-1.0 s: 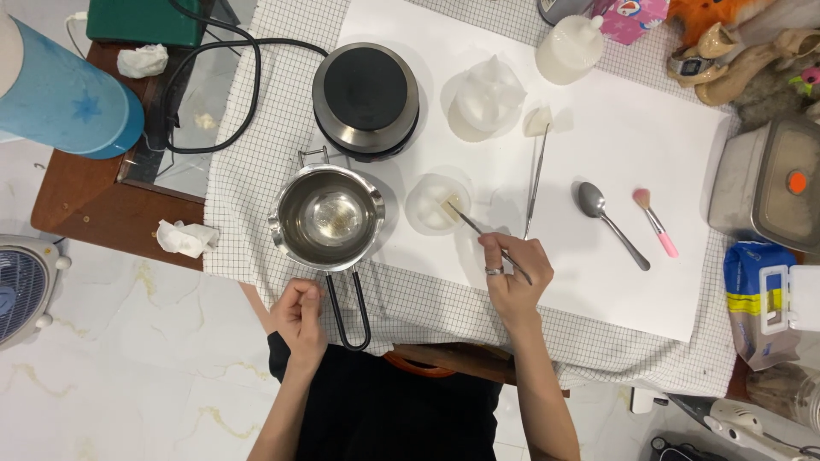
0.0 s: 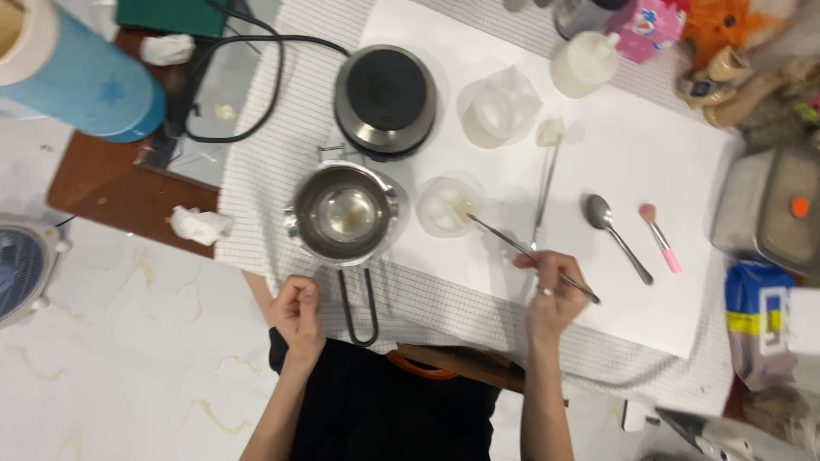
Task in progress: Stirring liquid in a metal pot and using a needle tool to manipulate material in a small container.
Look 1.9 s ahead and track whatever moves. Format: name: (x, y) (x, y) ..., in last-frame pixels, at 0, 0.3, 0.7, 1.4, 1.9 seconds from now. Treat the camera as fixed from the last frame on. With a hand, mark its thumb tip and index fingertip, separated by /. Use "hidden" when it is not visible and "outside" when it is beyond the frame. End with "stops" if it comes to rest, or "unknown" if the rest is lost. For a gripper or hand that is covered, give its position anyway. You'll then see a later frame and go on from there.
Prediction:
steel pot with black handle: (343, 214) (343, 214) (343, 214) (399, 234) (592, 266)
thin metal needle tool: (532, 257) (501, 264) (406, 259) (476, 308) (607, 334)
left hand: (309, 284)/(321, 295) (311, 284)/(319, 299) (326, 287)/(345, 296) (408, 348)/(424, 331) (534, 346)/(548, 344)
right hand: (548, 251)/(531, 261) (551, 269)/(516, 267) (411, 260)/(396, 258) (505, 326)/(475, 319) (627, 342)/(605, 332)

